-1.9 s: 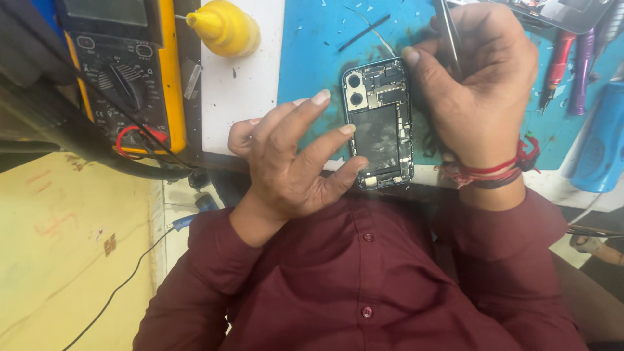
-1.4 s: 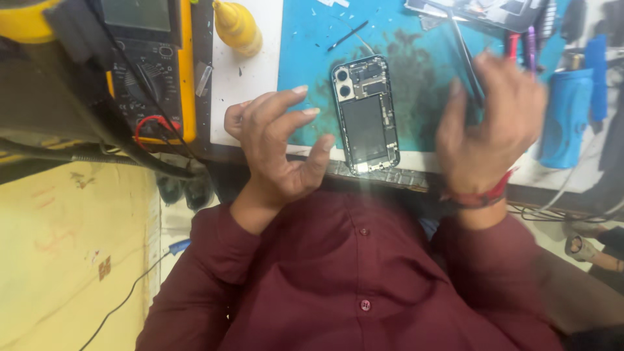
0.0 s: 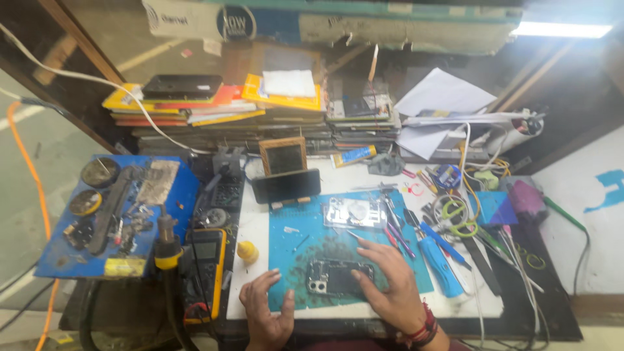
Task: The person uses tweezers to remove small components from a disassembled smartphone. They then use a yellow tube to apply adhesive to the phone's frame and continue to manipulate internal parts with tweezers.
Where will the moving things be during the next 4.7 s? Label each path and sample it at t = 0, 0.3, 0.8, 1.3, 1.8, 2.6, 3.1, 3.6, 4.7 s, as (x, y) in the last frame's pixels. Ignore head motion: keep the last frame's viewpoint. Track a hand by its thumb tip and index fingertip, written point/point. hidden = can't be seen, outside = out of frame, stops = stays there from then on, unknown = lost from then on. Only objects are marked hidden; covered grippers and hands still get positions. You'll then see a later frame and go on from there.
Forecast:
disassembled smartphone body: (340, 278) (339, 277) (339, 277) (339, 277) (339, 277) (339, 277) (338, 276) (337, 275) (325, 275)
phone display panel: (355, 211) (355, 211) (355, 211) (353, 209) (360, 200) (347, 225) (334, 231) (336, 243) (333, 252)
left hand: (290, 293)/(276, 278) (278, 288)/(274, 283) (282, 290)/(282, 294) (287, 288)/(284, 283) (315, 289)/(295, 259) (339, 229)/(342, 221) (325, 237)/(327, 230) (326, 249)/(332, 240) (323, 260)/(331, 248)
right hand: (357, 270)/(360, 246) (366, 176)/(369, 163) (365, 193)/(365, 186) (364, 231)/(361, 194) (373, 221)/(372, 190) (362, 246)/(371, 213) (343, 294)/(344, 250) (342, 277)/(337, 260) (345, 280)/(331, 264)

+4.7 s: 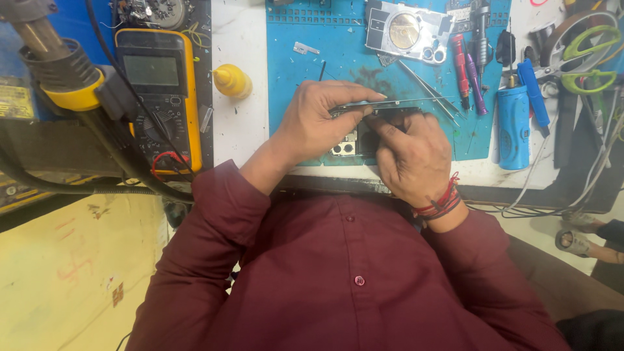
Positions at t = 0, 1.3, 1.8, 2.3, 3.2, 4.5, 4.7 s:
right hand: (387, 142)/(371, 118) (380, 144)/(376, 132) (375, 144)/(373, 130) (376, 146)/(374, 129) (372, 149)/(370, 140) (367, 145)/(367, 134) (376, 147)/(366, 126)

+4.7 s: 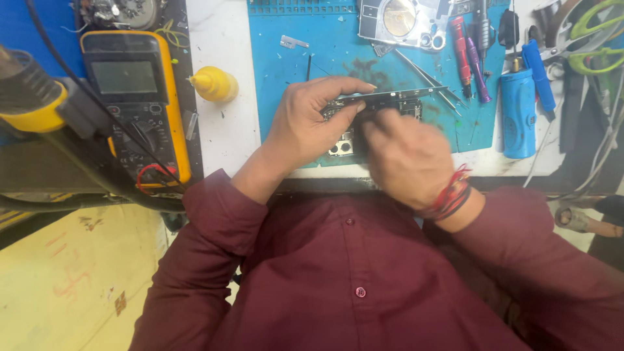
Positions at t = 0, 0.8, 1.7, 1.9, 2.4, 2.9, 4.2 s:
right hand: (377, 146)/(364, 123) (379, 153)/(372, 141) (371, 156)/(368, 136) (379, 150)/(369, 134) (377, 149)/(365, 134) (376, 152)/(367, 138) (367, 151)/(367, 115)

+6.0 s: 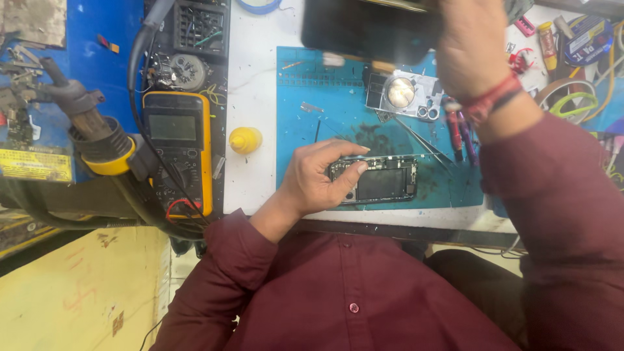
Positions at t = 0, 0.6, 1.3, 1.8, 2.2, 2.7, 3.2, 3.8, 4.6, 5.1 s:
wooden phone stand: hidden (449, 87) (456, 113) stops
small metal bracket: (312, 108) (312, 108) (312, 108) (312, 108) (315, 115) (320, 124) (326, 135) (323, 210) (336, 215) (345, 218)
thin black strip: (317, 131) (317, 131) (279, 132) (270, 135) (261, 117) (267, 114) hidden hidden hidden hidden
left hand: (362, 166)/(363, 151) (358, 167)/(351, 153) (323, 160)/(322, 129) (309, 149)/(310, 125) (310, 137)/(315, 94) (311, 130)/(315, 92) (312, 148)/(296, 111) (312, 224)/(297, 185) (332, 222)/(314, 183) (334, 224)/(348, 208)

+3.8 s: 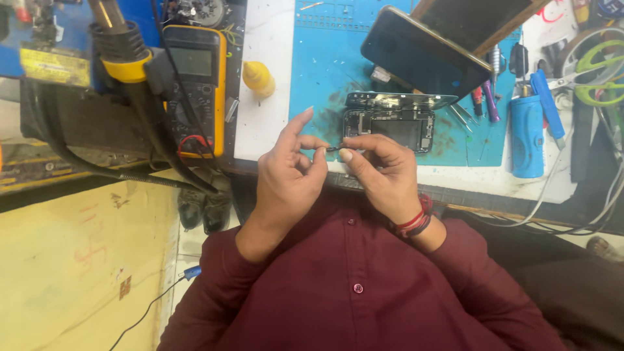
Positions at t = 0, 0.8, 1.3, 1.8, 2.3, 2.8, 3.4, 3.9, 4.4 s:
small metal bracket: (332, 149) (346, 155) (355, 157) (360, 160) (366, 170) (376, 166) (382, 165) (376, 173) (363, 190)
left hand: (321, 155)/(309, 111) (342, 159)/(325, 118) (344, 155)/(359, 143) (345, 154)/(356, 132) (355, 169)/(352, 140) (361, 158)/(360, 130) (370, 162)/(369, 130) (362, 170)/(360, 140) (350, 183)/(339, 149)
right hand: (345, 155)/(346, 145) (351, 155)/(356, 148) (360, 166)/(358, 157) (363, 167)/(374, 147) (371, 178)/(377, 165) (391, 162)/(397, 158) (389, 168)/(399, 162) (382, 177)/(395, 167) (371, 199)/(384, 173)

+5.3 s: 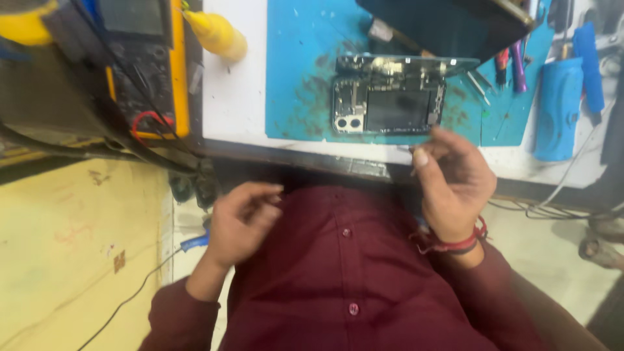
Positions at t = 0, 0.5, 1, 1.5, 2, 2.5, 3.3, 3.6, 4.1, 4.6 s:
metal tweezers: (479, 85) (479, 85) (479, 85) (479, 85) (479, 85) (483, 87) (527, 142) (473, 157) (484, 137) (483, 93)
small metal bracket: (405, 148) (293, 227) hidden hidden hidden hidden hidden (393, 167) (414, 137) hidden
thin black strip: hidden (292, 171) (480, 150) (482, 155) (483, 159) (483, 159) (483, 159) hidden hidden hidden
left hand: (270, 202)/(273, 186) (100, 201)/(229, 169) (317, 206)/(318, 179) (438, 196)/(475, 156) (455, 201)/(463, 169) (377, 173)/(383, 166) (369, 168)/(374, 171) (372, 173)/(375, 174) (364, 153)/(365, 126) (377, 121)/(378, 81)
right hand: (424, 158)/(431, 143) (316, 216)/(310, 214) (462, 166)/(460, 154) (518, 178)/(510, 171) (496, 188)/(503, 183) (482, 100)/(498, 79) (511, 165)/(503, 156) (449, 168)/(455, 148) (446, 139)/(460, 131) (430, 89)/(445, 87)

